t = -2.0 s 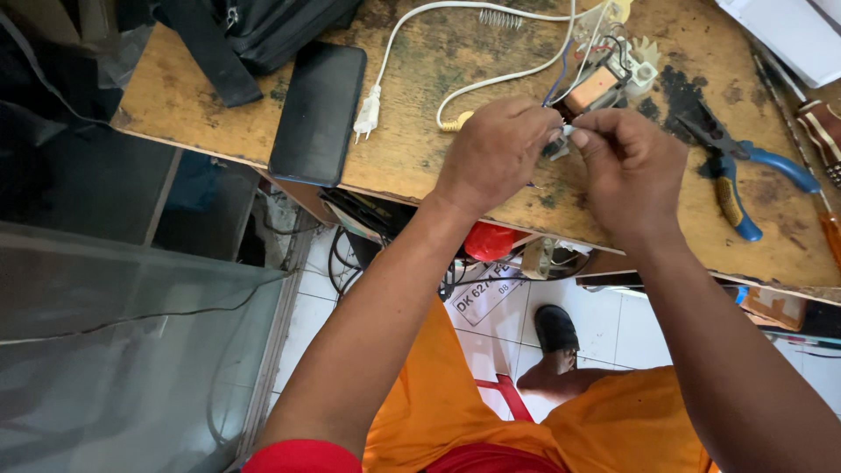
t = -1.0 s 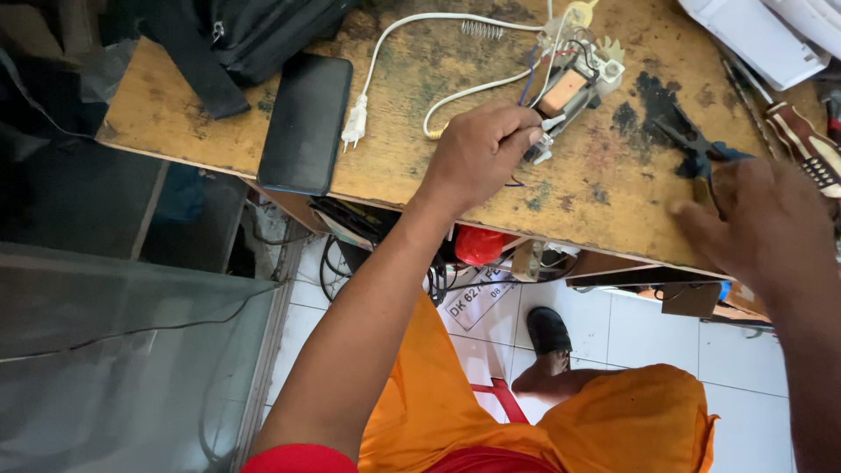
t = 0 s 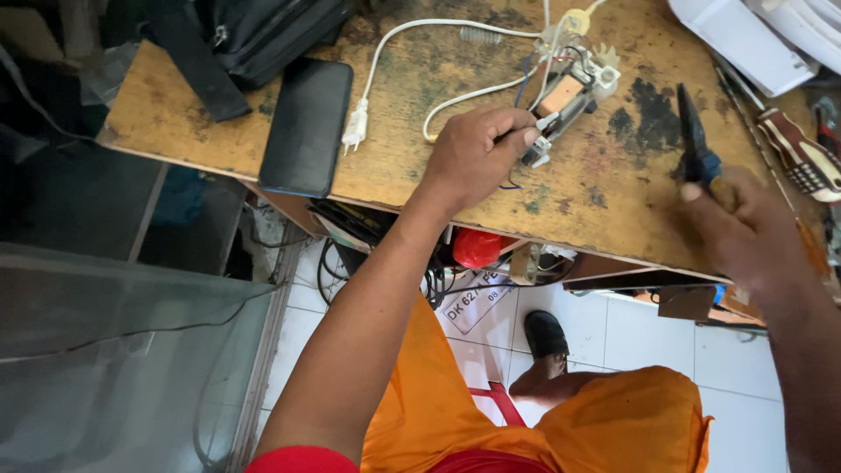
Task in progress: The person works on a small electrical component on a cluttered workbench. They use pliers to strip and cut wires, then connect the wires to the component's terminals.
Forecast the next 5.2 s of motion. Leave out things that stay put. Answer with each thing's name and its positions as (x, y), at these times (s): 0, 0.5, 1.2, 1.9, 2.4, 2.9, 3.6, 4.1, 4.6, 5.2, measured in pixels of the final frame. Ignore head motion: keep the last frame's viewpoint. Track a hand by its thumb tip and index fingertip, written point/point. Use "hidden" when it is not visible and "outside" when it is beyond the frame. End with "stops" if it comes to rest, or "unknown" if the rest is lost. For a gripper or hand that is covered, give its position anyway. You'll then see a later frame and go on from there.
blue and yellow needle-nose pliers: (698, 160) (616, 162) (590, 154) stops
right hand: (686, 189)/(685, 191) (611, 201)/(606, 189) (592, 190)/(595, 187) (592, 188)/(613, 183) (579, 202)/(595, 150) (583, 184)/(591, 161) (599, 195)/(595, 148) (590, 183)/(595, 139) (587, 187)/(593, 148) (590, 184)/(592, 148)

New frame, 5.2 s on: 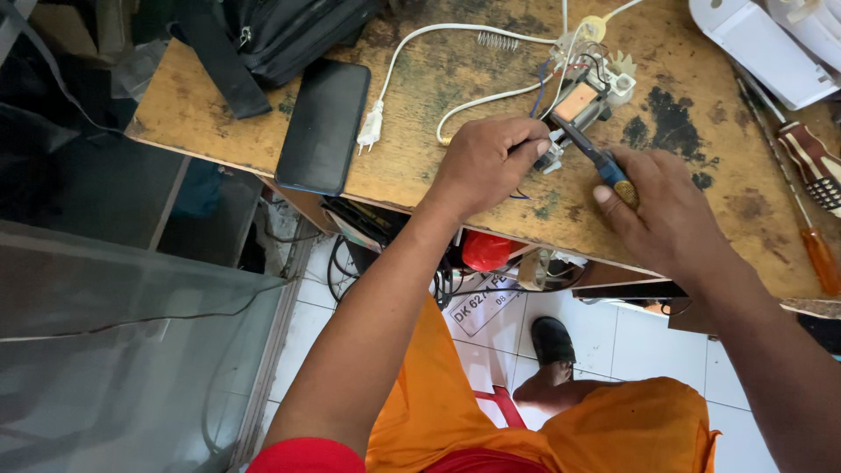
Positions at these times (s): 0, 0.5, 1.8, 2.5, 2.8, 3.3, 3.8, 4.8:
blue and yellow needle-nose pliers: (602, 162) (601, 160) (594, 163) (596, 164) (596, 169) (695, 150) (689, 153) (689, 153)
left hand: (543, 142)/(544, 149) (542, 143)/(542, 148) (540, 144)/(531, 159) (541, 143)/(540, 153) (536, 149)/(521, 158) (543, 147)/(549, 143) (544, 148)/(549, 143) (546, 150)/(556, 141)
right hand: (602, 193)/(606, 157) (601, 193)/(609, 162) (594, 194)/(604, 165) (595, 191)/(602, 166) (588, 203)/(603, 177) (676, 180)/(719, 150) (672, 172)/(708, 149) (572, 142)/(570, 139)

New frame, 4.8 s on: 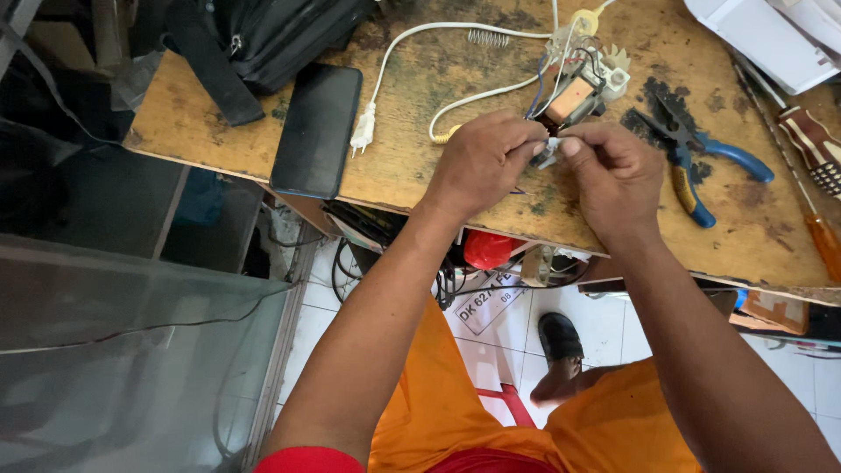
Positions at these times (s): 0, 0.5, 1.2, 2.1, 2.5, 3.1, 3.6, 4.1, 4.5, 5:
small white wire connector cap: (555, 143) (556, 143) (553, 126) (554, 181) (583, 161) (560, 164) (543, 167) (564, 169) (582, 170) (581, 171)
thin blue wire: (536, 97) (538, 98) (529, 96) (527, 115) (505, 105) (489, 107) (487, 109) (495, 113) (534, 121) (531, 120)
left hand: (540, 146)/(549, 136) (539, 147)/(550, 139) (538, 138)/(544, 127) (536, 191)/(546, 171) (515, 162)/(513, 148) (468, 137)/(464, 128) (455, 129)/(456, 124) (467, 138)/(462, 129) (549, 185)/(557, 176) (547, 183)/(554, 175)
right hand: (565, 138)/(564, 135) (564, 138)/(564, 137) (529, 201)/(541, 178) (557, 175)/(555, 170) (589, 154)/(582, 145) (548, 176)/(549, 162) (539, 177)/(552, 162) (557, 167)/(559, 170) (592, 164)/(592, 159) (591, 167)/(585, 154)

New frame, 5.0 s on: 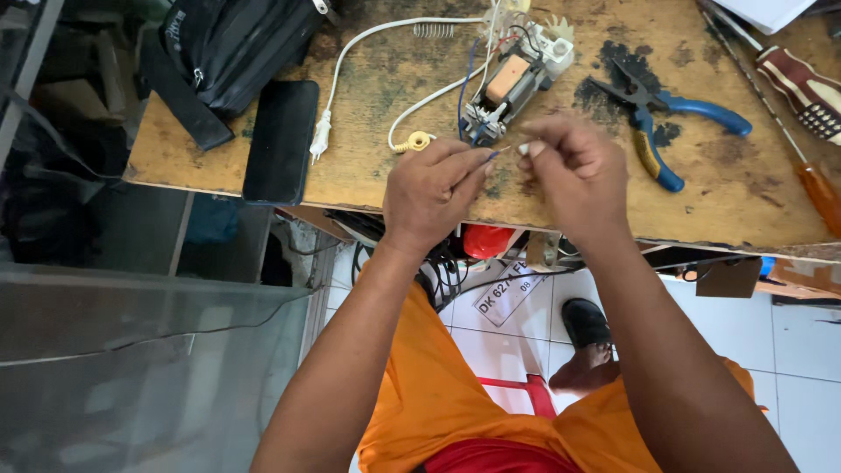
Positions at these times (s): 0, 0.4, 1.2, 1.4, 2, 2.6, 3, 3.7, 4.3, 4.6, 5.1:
small white wire connector cap: (524, 148) (498, 161) (502, 156) (500, 158) (491, 161) (486, 163) stops
left hand: (489, 165)/(493, 157) (485, 165)/(490, 160) (484, 168)/(488, 161) (483, 167)/(486, 163) (483, 169)/(488, 165) (484, 170)/(489, 165) (484, 170)/(489, 167) (484, 173)/(487, 171) stops
right hand: (533, 143)/(526, 131) (511, 154)/(505, 152) (523, 154)/(517, 146) (522, 156)/(516, 149) (518, 155)/(512, 150) (513, 150)/(508, 160) (510, 165)/(510, 154) stops

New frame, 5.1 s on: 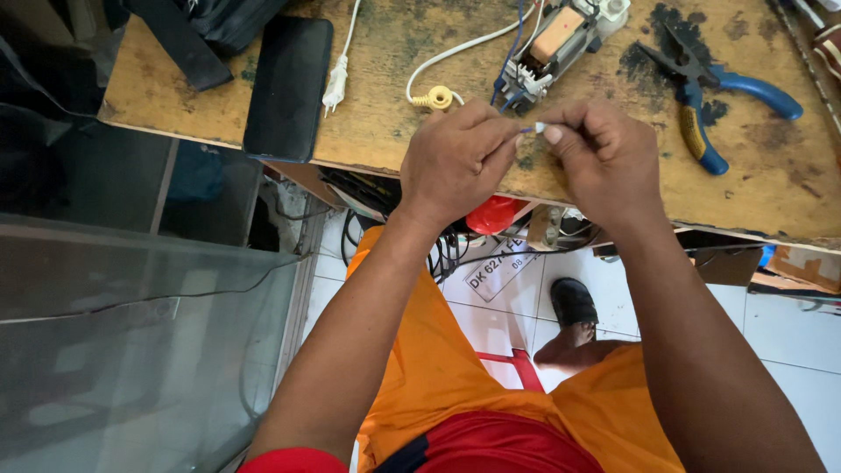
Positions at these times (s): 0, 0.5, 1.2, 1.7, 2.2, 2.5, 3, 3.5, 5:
blue and yellow needle-nose pliers: (698, 80) (698, 80) (698, 80) (694, 81) (713, 100) (711, 111) (664, 134) (612, 131) (671, 106)
small white wire connector cap: (540, 127) hidden hidden (555, 150) stops
left hand: (518, 138)/(518, 136) (514, 135)/(520, 125) (518, 138)/(520, 138) (516, 135)/(521, 128) (518, 129)/(522, 121) (510, 125)/(518, 116) (513, 134)/(518, 135) (505, 132)/(508, 141) (512, 139)/(514, 137)
right hand: (549, 124)/(544, 121) (558, 136)/(564, 110) (552, 129)/(556, 132) (661, 140)/(726, 110) (698, 135)/(751, 122) (731, 141)/(760, 132) (735, 161)/(730, 128) (671, 119)/(695, 124) (679, 143)/(741, 127)

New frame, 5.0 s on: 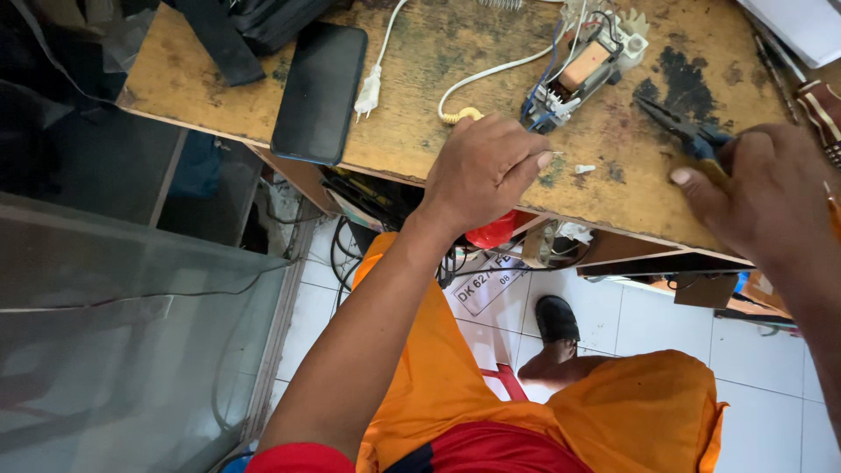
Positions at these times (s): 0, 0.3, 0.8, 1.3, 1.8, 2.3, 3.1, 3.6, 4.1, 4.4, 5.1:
blue and yellow needle-nose pliers: (695, 138) (695, 136) (687, 125) (687, 125) (687, 125) (687, 125) (692, 134) (701, 148) (647, 155) (628, 151) (615, 151)
left hand: (544, 157)/(542, 155) (546, 155)/(544, 154) (545, 154)/(540, 157) (543, 154)/(543, 155) (545, 158)/(547, 154) (548, 155)/(548, 146) (543, 150)/(541, 153) (536, 143)/(532, 156) stops
right hand: (682, 173)/(736, 163) (682, 162)/(736, 152) (634, 158)/(647, 144) (574, 150)/(567, 151) (562, 158)/(567, 149) (572, 155)/(589, 155) (681, 192)/(727, 161) (698, 170)/(746, 164) (666, 176)/(690, 158) (637, 167)/(668, 154) (622, 169)/(659, 158)

